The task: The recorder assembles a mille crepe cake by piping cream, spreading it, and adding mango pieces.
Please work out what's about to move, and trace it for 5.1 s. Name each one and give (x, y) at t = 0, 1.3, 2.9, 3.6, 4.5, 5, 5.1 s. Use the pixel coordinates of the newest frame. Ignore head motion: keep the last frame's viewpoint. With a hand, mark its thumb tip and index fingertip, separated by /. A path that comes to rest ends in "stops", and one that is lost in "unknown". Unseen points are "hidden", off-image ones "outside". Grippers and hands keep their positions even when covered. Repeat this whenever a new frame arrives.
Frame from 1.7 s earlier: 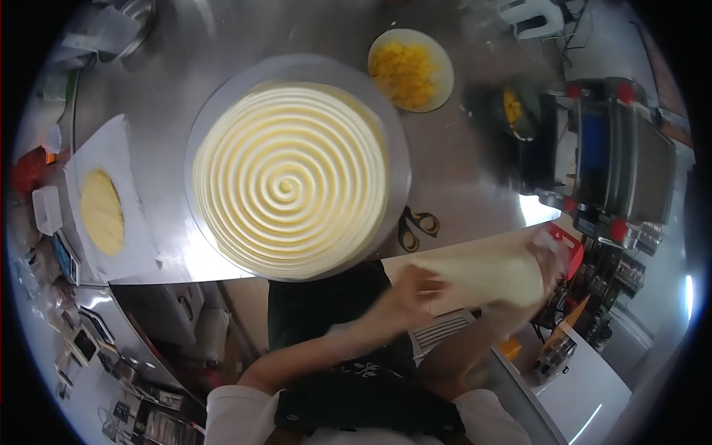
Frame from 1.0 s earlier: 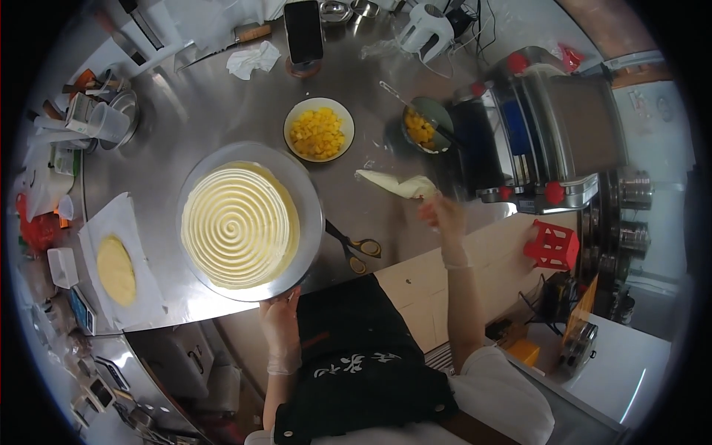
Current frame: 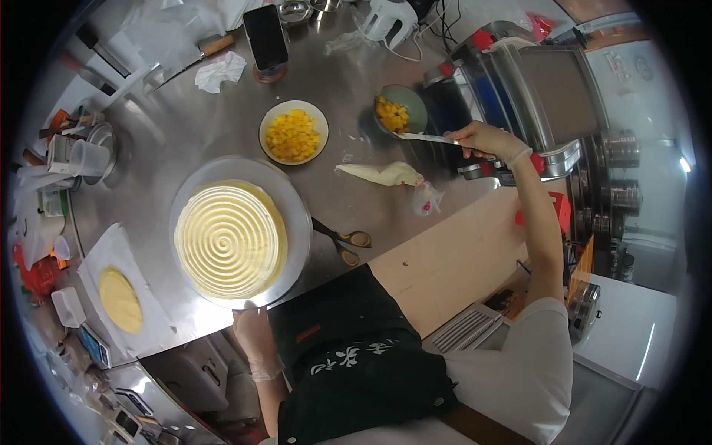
metal icing spatula with black handle: (436, 139) (292, 257) (289, 254) (288, 263) (284, 230) (272, 271) (281, 236)
round metal cake turntable: (240, 233) (250, 221) (247, 225) stops
cream-topped crepe cake: (227, 241) (251, 216) (247, 222) stops
left hand: (256, 305)/(246, 297) (233, 296)/(231, 287) (250, 298)/(253, 293) (254, 299)/(256, 291) (247, 298)/(248, 298) stops
right hand: (458, 144)/(449, 144) (352, 293)/(321, 272) (335, 308)/(308, 288) (344, 311)/(315, 287) (343, 269)/(312, 250) (337, 288)/(304, 270) (339, 277)/(305, 258)

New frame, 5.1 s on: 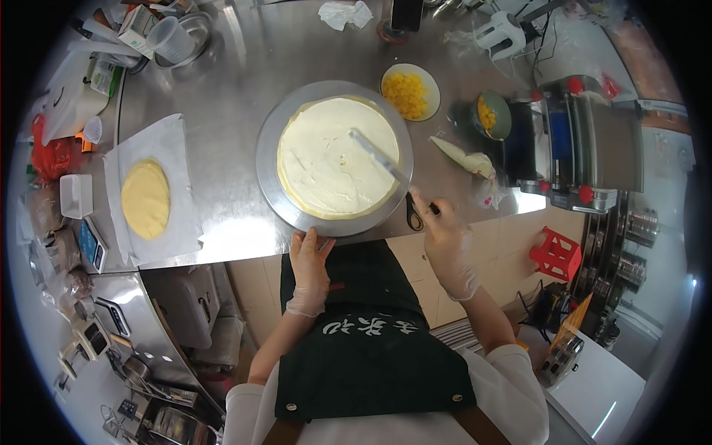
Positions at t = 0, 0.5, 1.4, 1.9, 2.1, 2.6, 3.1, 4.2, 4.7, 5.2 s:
metal icing spatula with black handle: (394, 171) (363, 192) (358, 188) (396, 177) (371, 206) (401, 185) (492, 156) (496, 117) (486, 98) (493, 104)
left hand: (313, 230)/(313, 229) (312, 231)/(316, 226) (319, 232)/(324, 229) (325, 234)/(328, 228) (330, 234)/(333, 230) (326, 235)/(329, 231) (318, 235)/(323, 234) (294, 241)/(301, 234) (256, 249)/(252, 239) (278, 76)/(271, 61)
right hand: (423, 230)/(406, 201) (418, 232)/(394, 203) (415, 225)/(394, 196) (421, 235)/(406, 206) (423, 240)/(404, 216) (428, 243)/(414, 215) (485, 196)/(492, 173) (505, 157)/(505, 140) (495, 121)/(500, 111) (421, 105)/(417, 108)

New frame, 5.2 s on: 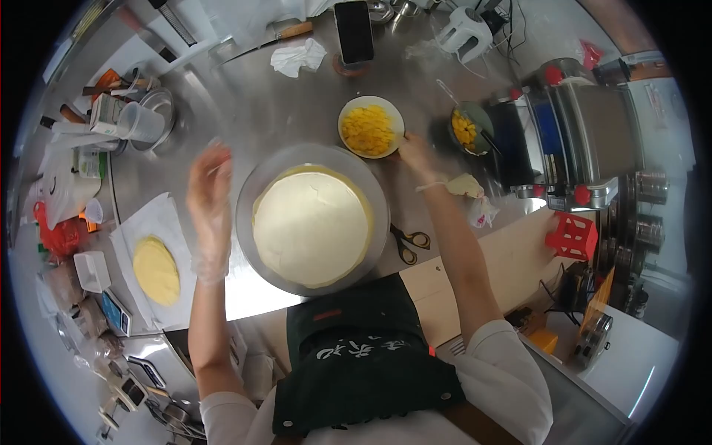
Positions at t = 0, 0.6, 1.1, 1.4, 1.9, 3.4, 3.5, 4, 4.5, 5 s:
pile of diced mango: (367, 130) (368, 125) (364, 131) (362, 139) (364, 122) (304, 232) (305, 232) (307, 227) (305, 234) (307, 227)
left hand: (230, 166)/(221, 148) (355, 119)/(351, 121) (342, 136)/(349, 121) (353, 135)/(356, 123) (357, 143)/(357, 117) (290, 240)/(289, 210) (282, 239)/(281, 212) (294, 249)/(296, 236) (286, 232)/(288, 217) (269, 208)/(269, 196)
right hand: (393, 134)/(391, 137) (374, 137)/(374, 133) (373, 132)/(368, 123) (368, 134)/(367, 128) (356, 143)/(363, 119) (332, 238)/(318, 206) (339, 237)/(324, 211) (342, 262)/(323, 250) (329, 228)/(314, 212) (371, 183)/(353, 170)

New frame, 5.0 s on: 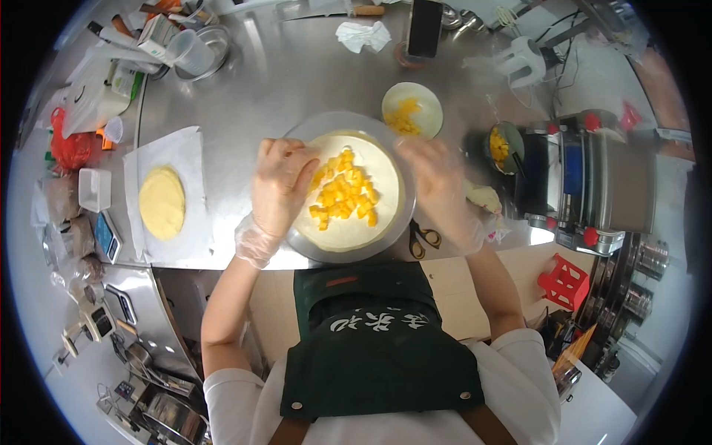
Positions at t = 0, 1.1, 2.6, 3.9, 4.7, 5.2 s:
left hand: (311, 162)/(316, 151) (385, 123)/(385, 120) (341, 185)/(351, 161) (311, 211)/(321, 196) (318, 202)/(328, 180) (309, 239)/(323, 223)
right hand: (412, 167)/(399, 150) (411, 127)/(411, 121) (376, 189)/(370, 160) (362, 202)/(349, 183) (374, 207)/(358, 189) (387, 225)/(369, 207)

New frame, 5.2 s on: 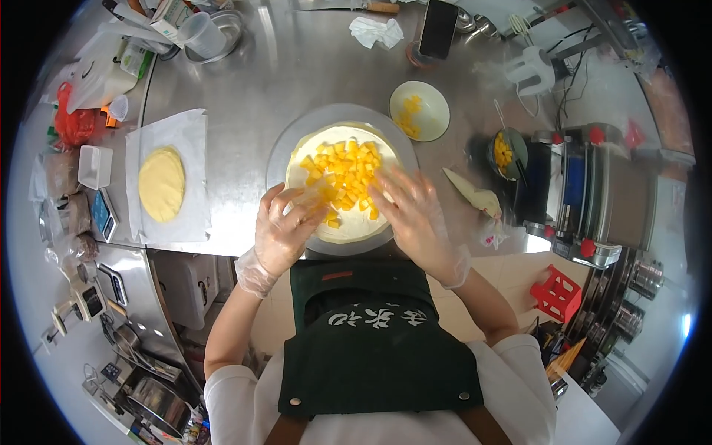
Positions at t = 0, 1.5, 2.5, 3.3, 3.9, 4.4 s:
white bowl with floral exterior: (419, 111) (407, 101) (339, 158) (345, 137) (339, 125) (283, 77)
left hand: (309, 226)/(325, 211) (357, 58)/(368, 52) (314, 143)/(314, 98) (334, 138)/(324, 85) (326, 124)/(319, 75) (239, 82)/(250, 67)
right hand: (389, 218)/(373, 199) (381, 102)/(372, 77) (353, 165)/(343, 147) (373, 153)/(356, 133) (372, 160)/(362, 142) (410, 160)/(390, 137)

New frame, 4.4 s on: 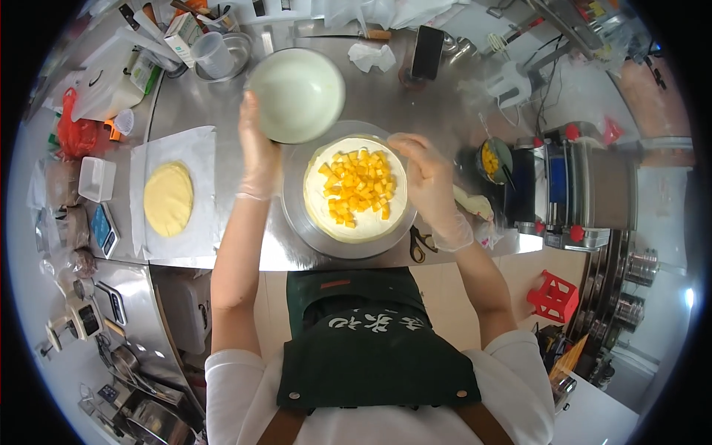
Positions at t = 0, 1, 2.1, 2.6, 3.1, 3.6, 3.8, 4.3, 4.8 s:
white bowl with floral exterior: (296, 96) (246, 134) stops
left hand: (258, 98)/(264, 87) (337, 217)/(345, 201) (334, 182)/(337, 166) (321, 210)/(335, 192) (325, 222)/(346, 206) (319, 233)/(338, 217) (322, 225)/(337, 206) (308, 212)/(322, 194) (303, 210)/(319, 189)
right hand: (411, 165)/(395, 145) (388, 234)/(374, 217) (373, 181)/(362, 159) (375, 212)/(361, 193) (403, 219)/(390, 199) (391, 232)/(375, 214) (391, 216)/(379, 194) (356, 224)/(341, 201) (363, 213)/(348, 192)

